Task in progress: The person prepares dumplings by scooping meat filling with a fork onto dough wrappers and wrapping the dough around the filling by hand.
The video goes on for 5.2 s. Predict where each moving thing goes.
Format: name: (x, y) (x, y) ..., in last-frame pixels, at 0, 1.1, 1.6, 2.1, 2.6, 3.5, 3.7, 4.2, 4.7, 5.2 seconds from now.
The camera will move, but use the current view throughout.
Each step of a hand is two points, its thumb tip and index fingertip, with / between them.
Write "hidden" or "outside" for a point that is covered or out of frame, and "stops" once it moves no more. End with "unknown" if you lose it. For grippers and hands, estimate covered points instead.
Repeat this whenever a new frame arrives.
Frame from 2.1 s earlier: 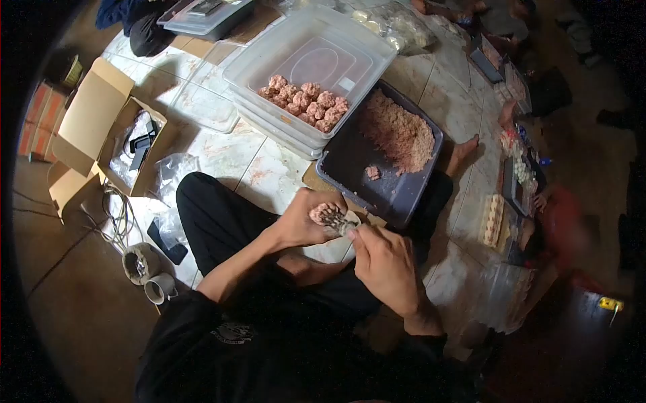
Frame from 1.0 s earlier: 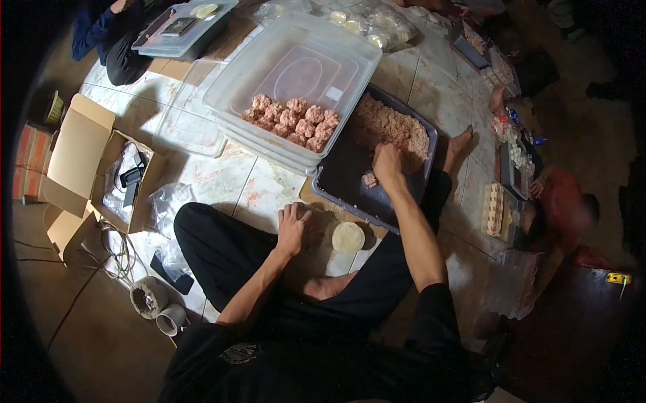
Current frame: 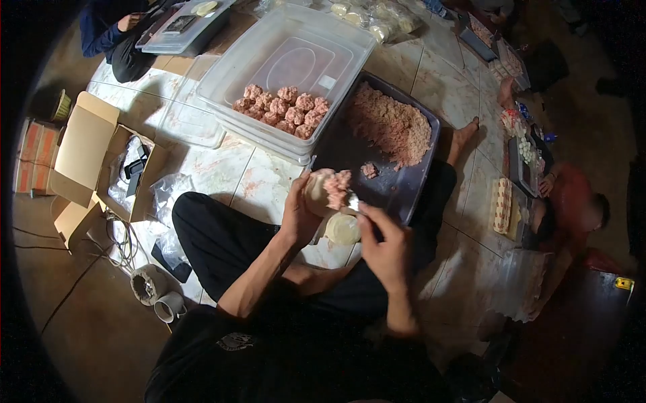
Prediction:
metal fork with blue handle: (353, 203) hidden hidden (331, 208) (323, 211) (351, 220) (343, 230) (340, 229) (324, 233) (309, 232)
dumpling wrapper with meat filling: (321, 191) (296, 203) (291, 208) (312, 198) (304, 206) (322, 219) (317, 224) (315, 214) (300, 207) (312, 211)
left hand: (309, 180)/(328, 177) (277, 181)/(304, 180) (279, 190)/(304, 191) (282, 174)/(320, 178) (273, 180)/(315, 186) (332, 218)/(324, 207) (342, 224)/(325, 205) (337, 229)/(326, 206) (328, 226)/(314, 203) (315, 211)/(310, 201)
right hand: (364, 218)/(364, 206) (397, 161)/(399, 154) (395, 167)/(398, 164) (351, 213)/(354, 211) (335, 226)/(340, 218) (359, 224)/(357, 216) (354, 236)/(351, 227) (361, 237)/(359, 234) (356, 242)/(352, 237) (339, 235)/(343, 232)

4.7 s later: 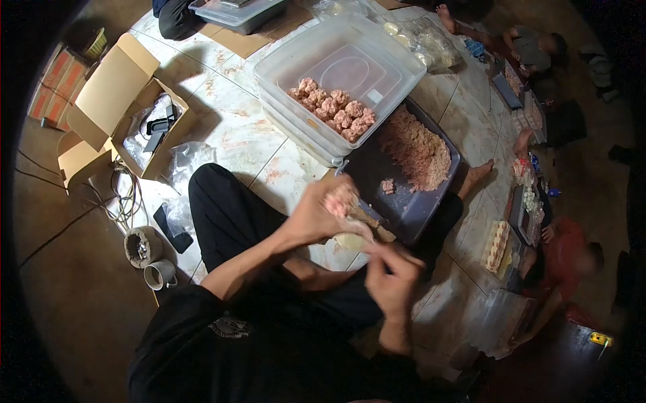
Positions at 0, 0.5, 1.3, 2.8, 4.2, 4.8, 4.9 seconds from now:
metal fork with blue handle: (361, 230) (351, 226) (384, 187) (371, 193) (382, 178) (360, 225) (368, 220)
dumpling wrapper with meat filling: (339, 203) (344, 210) (295, 209) (323, 219) (311, 202) (336, 205) (331, 203)
left hand: (361, 226)/(351, 202) (346, 210)/(343, 200) (313, 205)/(298, 206) (294, 184)/(293, 187) (330, 208)/(321, 205) (342, 213)/(335, 206) (343, 209)/(332, 204)
right hand: (384, 245)/(381, 240) (373, 235)/(374, 234) (390, 192)/(391, 191) (377, 111)/(384, 104) (391, 178)/(393, 174) (378, 246)/(370, 231) (380, 247)/(374, 230)

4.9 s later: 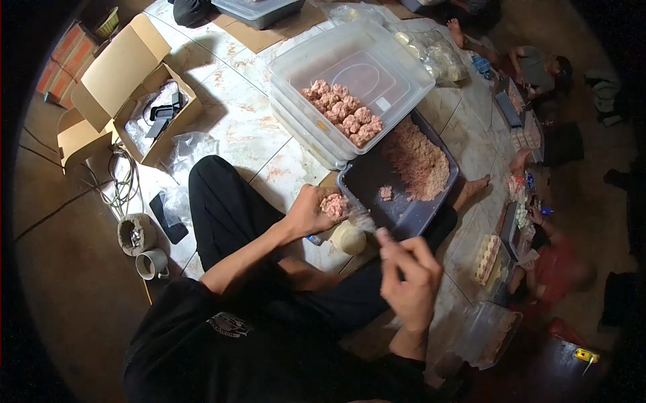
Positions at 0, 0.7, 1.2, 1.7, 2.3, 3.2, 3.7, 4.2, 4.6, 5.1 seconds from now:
metal fork with blue handle: (369, 225) (411, 222) (399, 221) (393, 211) (392, 195) (388, 202) (385, 205) (365, 204) (355, 216) (371, 213)
dumpling wrapper with meat filling: (334, 206) (341, 203) (271, 162) (325, 202) (321, 210) stops
dumpling wrapper with meat filling: hidden hidden hidden hidden hidden hidden (349, 226) (353, 187) (339, 193) (330, 195)
left hand: (346, 213)/(335, 207) (349, 211)/(345, 196) (317, 175)/(297, 179) (343, 205)/(326, 207) (327, 219)/(325, 196) (348, 255)/(354, 250) (345, 218)/(351, 220) (332, 163)/(362, 178) (318, 166)/(353, 186) (318, 170)/(343, 180)
right hand: (382, 252)/(378, 235) (412, 248)/(407, 224) (408, 228)/(409, 220) (402, 221)/(401, 221) (396, 195)/(397, 191) (402, 194)/(402, 193) (395, 215)/(389, 207) (376, 220)/(375, 210) (365, 229)/(364, 218) (409, 194)/(408, 191)

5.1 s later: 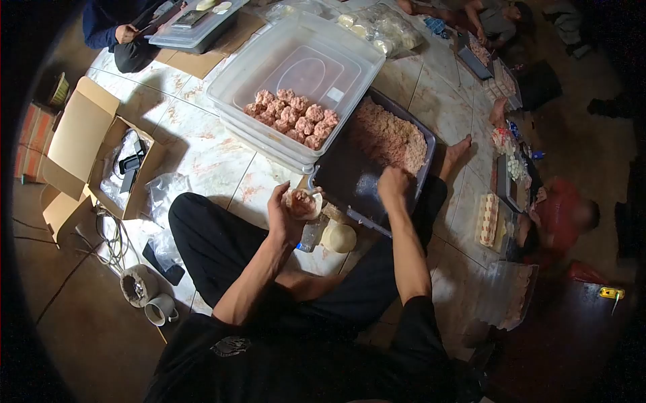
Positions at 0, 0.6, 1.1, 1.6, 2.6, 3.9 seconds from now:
metal fork with blue handle: (349, 212) (365, 202) (329, 224) (368, 220) (394, 216) (355, 252)
dumpling wrapper with meat filling: (302, 204) (290, 198) (298, 208) (305, 210) (321, 212) (331, 231)
left hand: (283, 183)/(312, 185) (271, 179)/(301, 179) (272, 182)/(314, 192) (291, 190)/(314, 185) (348, 220)/(334, 211) (356, 244)/(336, 227)
right hand: (388, 177)/(387, 174) (376, 210)/(372, 198) (340, 236)/(337, 226) (351, 226)/(360, 214) (388, 222)/(387, 215) (365, 260)/(362, 253)

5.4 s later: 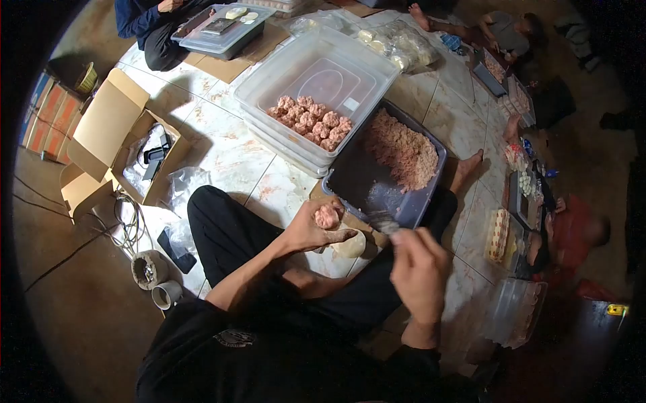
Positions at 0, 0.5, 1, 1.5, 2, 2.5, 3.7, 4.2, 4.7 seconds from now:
metal fork with blue handle: (390, 228) (392, 221) (391, 222) (375, 202) (362, 186) (386, 206) stops
dumpling wrapper with meat filling: hidden hidden hidden (316, 220) (316, 220) (308, 208) hidden hidden hidden
dumpling wrapper with meat filling: (327, 217) (329, 202) (320, 204) (285, 215) (260, 191) (269, 207) (310, 230) (311, 217) (259, 84)
left hand: (350, 236)/(345, 225) (351, 221)/(338, 215) (340, 223)/(329, 216) (311, 212)/(296, 217) (280, 185)/(267, 202) (300, 204)/(284, 209) (254, 175)/(262, 179) stops
right hand: (392, 239)/(392, 238) (399, 230)/(399, 231) (411, 236)/(408, 237) (395, 207)/(396, 207) (361, 189)/(362, 181) (305, 225)/(305, 214) (302, 139)/(301, 120) (311, 233)/(307, 225) (251, 93)/(262, 87)

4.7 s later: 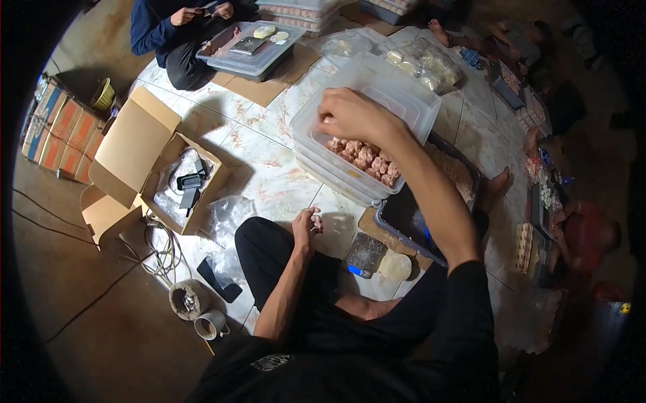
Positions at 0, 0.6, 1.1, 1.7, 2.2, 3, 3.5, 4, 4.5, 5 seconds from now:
metal fork with blue handle: (426, 232) (426, 232) (426, 232) (426, 232) (426, 232) (426, 232) (426, 232) (429, 218) hidden hidden
dumpling wrapper with meat filling: (326, 120) (319, 139) stops
left hand: (311, 209)/(317, 211) (313, 209)/(319, 212) (312, 210)/(317, 212) (307, 209)/(314, 211) (298, 133)/(296, 132) (304, 135)/(300, 129) (302, 132)/(296, 123) (382, 258)/(381, 246) (398, 281)/(401, 276) (396, 257)/(397, 258)
right hand: (317, 130)/(325, 122) (451, 79)/(448, 58) (552, 257)/(557, 249) (538, 243)/(542, 238) (544, 239)/(547, 236) (550, 256)/(551, 257) (561, 263)/(560, 266) (437, 223)/(443, 218) (428, 219)/(429, 214) (428, 207)/(428, 207)

